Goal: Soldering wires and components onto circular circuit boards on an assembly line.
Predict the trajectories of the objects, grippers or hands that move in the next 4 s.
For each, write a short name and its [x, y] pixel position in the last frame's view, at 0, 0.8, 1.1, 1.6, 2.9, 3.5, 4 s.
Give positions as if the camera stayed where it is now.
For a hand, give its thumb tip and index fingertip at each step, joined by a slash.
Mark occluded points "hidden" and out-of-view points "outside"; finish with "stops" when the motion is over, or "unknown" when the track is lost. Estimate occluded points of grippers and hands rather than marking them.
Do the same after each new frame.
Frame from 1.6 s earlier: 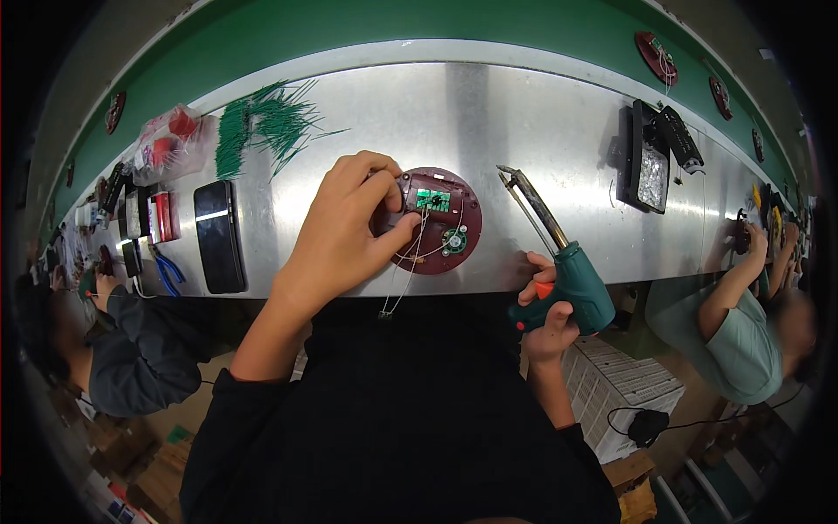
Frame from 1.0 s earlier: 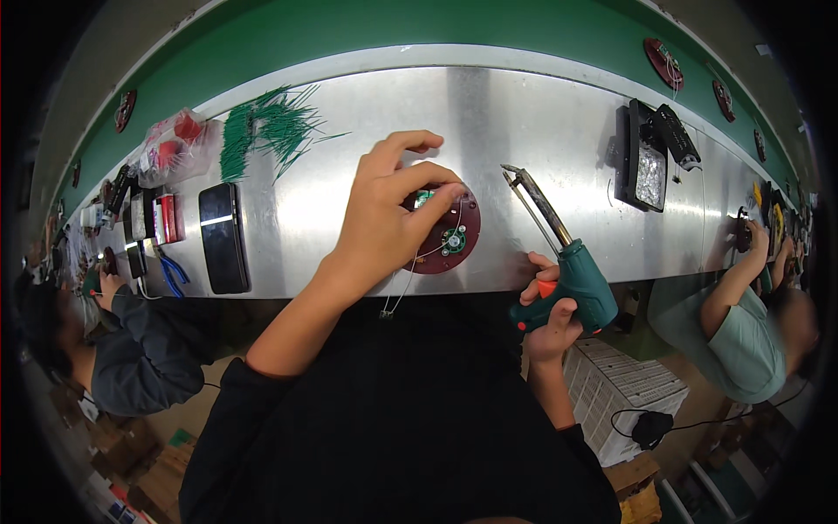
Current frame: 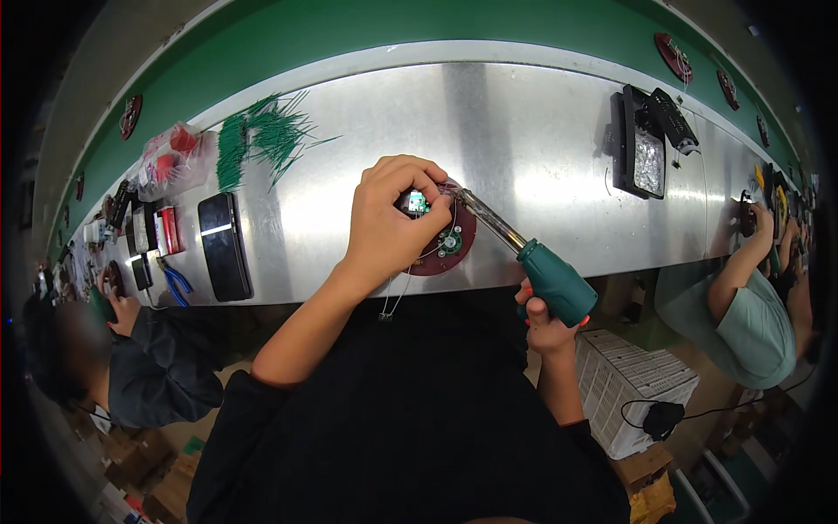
teal soldering gun: [545, 269] [563, 269] [563, 269] [562, 268] [574, 268] [575, 275] [558, 252]
round maroon circuit board base: [428, 225] [428, 225] [428, 225] [428, 225] [428, 222] [417, 198] [413, 197]
left hand: [443, 202]/[432, 202] [441, 200]/[430, 200] [443, 201]/[432, 201] [441, 200]/[430, 200] [421, 260]/[420, 249] [372, 205]/[383, 198] [397, 183]/[397, 194]
right hand: [524, 303]/[525, 275] [552, 306]/[538, 265] [555, 306]/[539, 268] [553, 303]/[536, 266] [572, 304]/[547, 265] [567, 313]/[545, 269] [546, 293]/[521, 242]

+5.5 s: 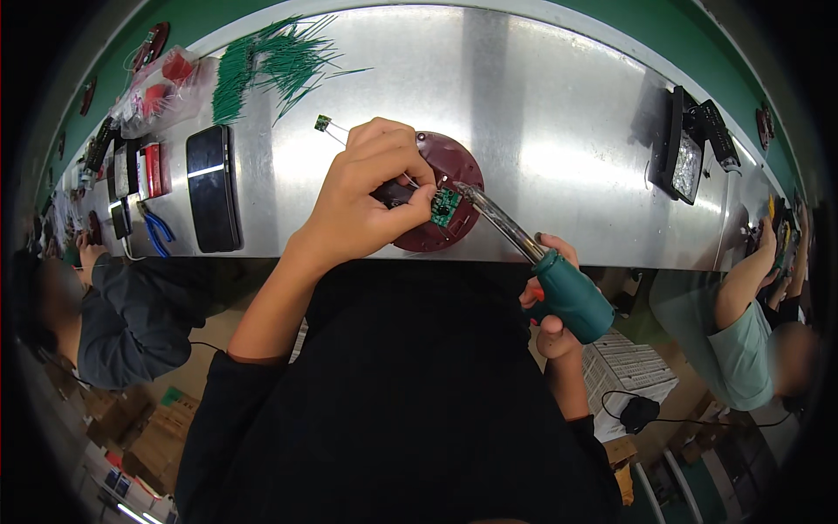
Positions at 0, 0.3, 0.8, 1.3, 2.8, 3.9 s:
teal soldering gun: [559, 282] [550, 288] [550, 291] [577, 286] [613, 275] [575, 208]
round maroon circuit board base: [151, 46] [151, 46] [151, 46] [151, 46] outside [495, 179]
left hand: [421, 194]/[420, 186] [420, 193]/[416, 185] [422, 195]/[416, 184] [424, 195]/[418, 187] outside [403, 167]/[379, 161]
right hand: [554, 318]/[529, 293] [531, 333]/[524, 294] [527, 329]/[530, 293] [560, 329]/[539, 264] [604, 314]/[579, 251] [560, 246]/[530, 190]

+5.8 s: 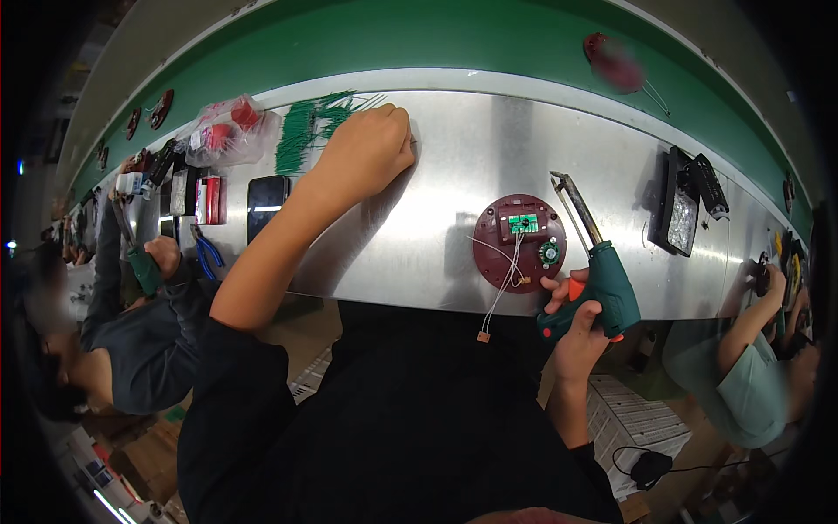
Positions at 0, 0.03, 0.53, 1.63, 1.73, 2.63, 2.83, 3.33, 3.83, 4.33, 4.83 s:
teal soldering gun: [605, 280] [606, 281] [595, 288] [597, 318] [594, 317] [593, 314] [614, 311] [611, 311] [600, 313] [585, 316] [594, 313]
left hand: [403, 144]/[397, 138] [402, 142]/[398, 135] [400, 146]/[396, 135] [514, 223]/[516, 215] [513, 224]/[515, 216] stops
right hand: [598, 307]/[574, 271] [597, 307]/[574, 272] [586, 318]/[561, 281] [577, 354]/[570, 311] [574, 352]/[567, 313] [571, 346]/[567, 312] [608, 343]/[584, 304] [601, 342]/[581, 302] [589, 348]/[572, 303] [563, 344]/[561, 322] [578, 341]/[568, 312]

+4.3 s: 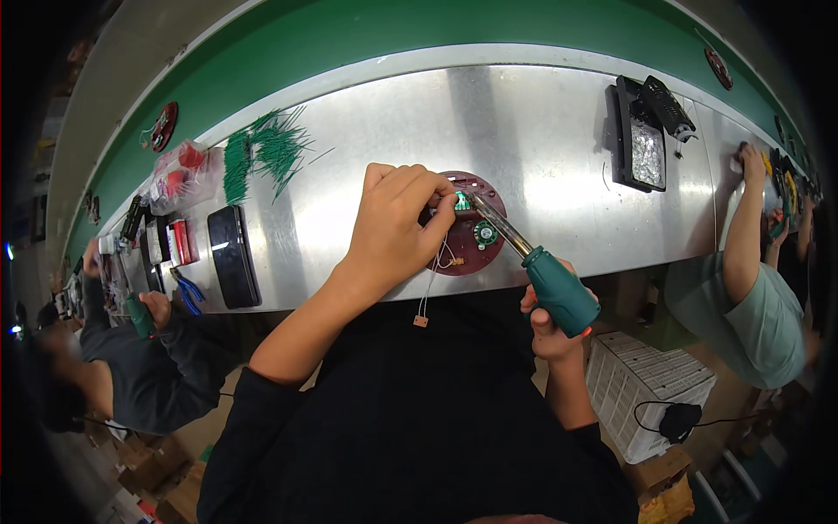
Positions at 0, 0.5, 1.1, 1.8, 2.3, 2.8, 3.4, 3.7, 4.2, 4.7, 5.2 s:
teal soldering gun: [551, 278] [559, 273] [586, 251] [603, 254] [615, 261] [585, 270] [570, 270] [568, 271] [578, 268] [583, 271] [587, 269]
left hand: [450, 197]/[448, 197] [449, 195]/[447, 195] [460, 199]/[451, 197] [462, 220]/[453, 206] [481, 211]/[478, 201] [465, 209]/[458, 209] [469, 210]/[461, 210] [468, 210]/[459, 210] [466, 206]/[458, 208] [467, 209]/[458, 204] [444, 274]/[462, 200]
right hand: [528, 313]/[529, 289] [542, 308]/[534, 277] [580, 289]/[557, 254] [599, 289]/[566, 254] [612, 295]/[578, 254] [583, 309]/[562, 253] [561, 307]/[549, 270] [551, 307]/[547, 277] [575, 306]/[555, 262] [575, 310]/[555, 262] [582, 311]/[555, 263]

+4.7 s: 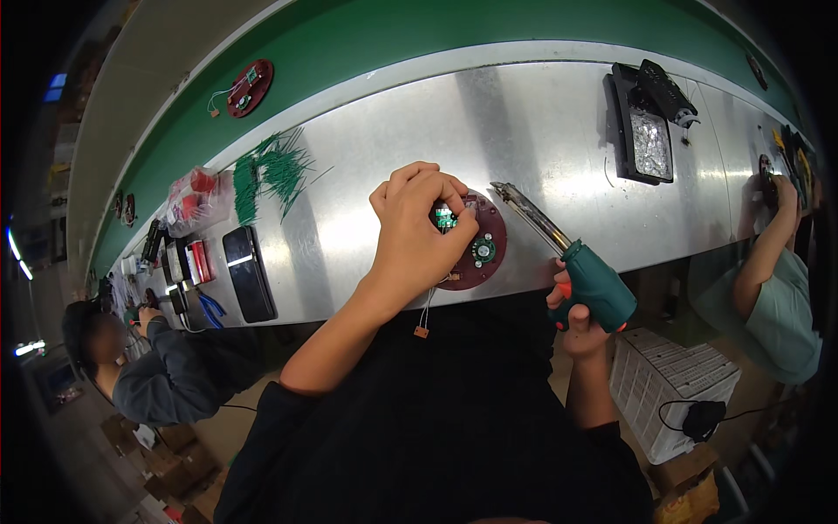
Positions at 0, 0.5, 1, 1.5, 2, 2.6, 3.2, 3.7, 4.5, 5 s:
teal soldering gun: [588, 274] [592, 271] [604, 277] [610, 294] [610, 287] [517, 229] [581, 277] [573, 291] [565, 292] [558, 291]
round maroon circuit board base: [462, 241] [459, 233] [558, 18] stops
round maroon circuit board base: [249, 88] [249, 88] [249, 88] [298, 55] [400, 202] [438, 223] stops
left hand: [467, 217]/[457, 212] [448, 283]/[460, 209] [492, 107]/[487, 75] [321, 57]/[274, 45] [422, 251]/[410, 162] [385, 237]/[372, 222] [330, 176]/[331, 167] [441, 212]/[432, 196] [452, 207]/[451, 193] [453, 206]/[450, 195]
right hand: [578, 316]/[561, 266] [586, 316]/[561, 267] [602, 317]/[573, 270] [602, 333]/[581, 283] [601, 328]/[577, 273] [509, 263]/[488, 231] [571, 320]/[553, 259] [558, 337]/[547, 280] [540, 329]/[541, 279] [534, 328]/[539, 280]

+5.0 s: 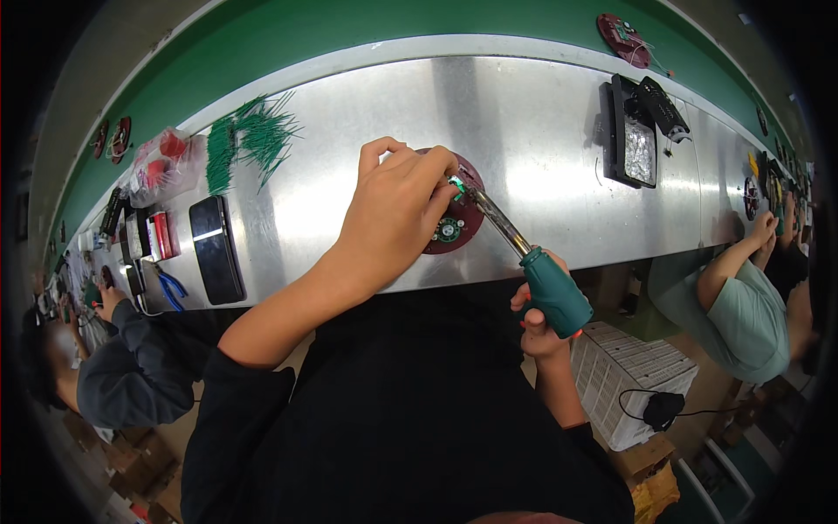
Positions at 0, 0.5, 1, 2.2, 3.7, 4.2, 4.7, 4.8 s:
teal soldering gun: [547, 279] [546, 279] [584, 270] hidden [558, 279] [545, 316] [590, 317] [590, 314]
left hand: [451, 188]/[452, 176] [452, 186]/[451, 176] [449, 186]/[450, 176] [452, 183]/[449, 173] [379, 146]/[377, 135] [381, 168]/[386, 155] [455, 185]/[460, 175] [456, 191]/[461, 181]
right hand: [528, 314]/[525, 267] [519, 311]/[519, 286] [562, 311]/[552, 259] unknown

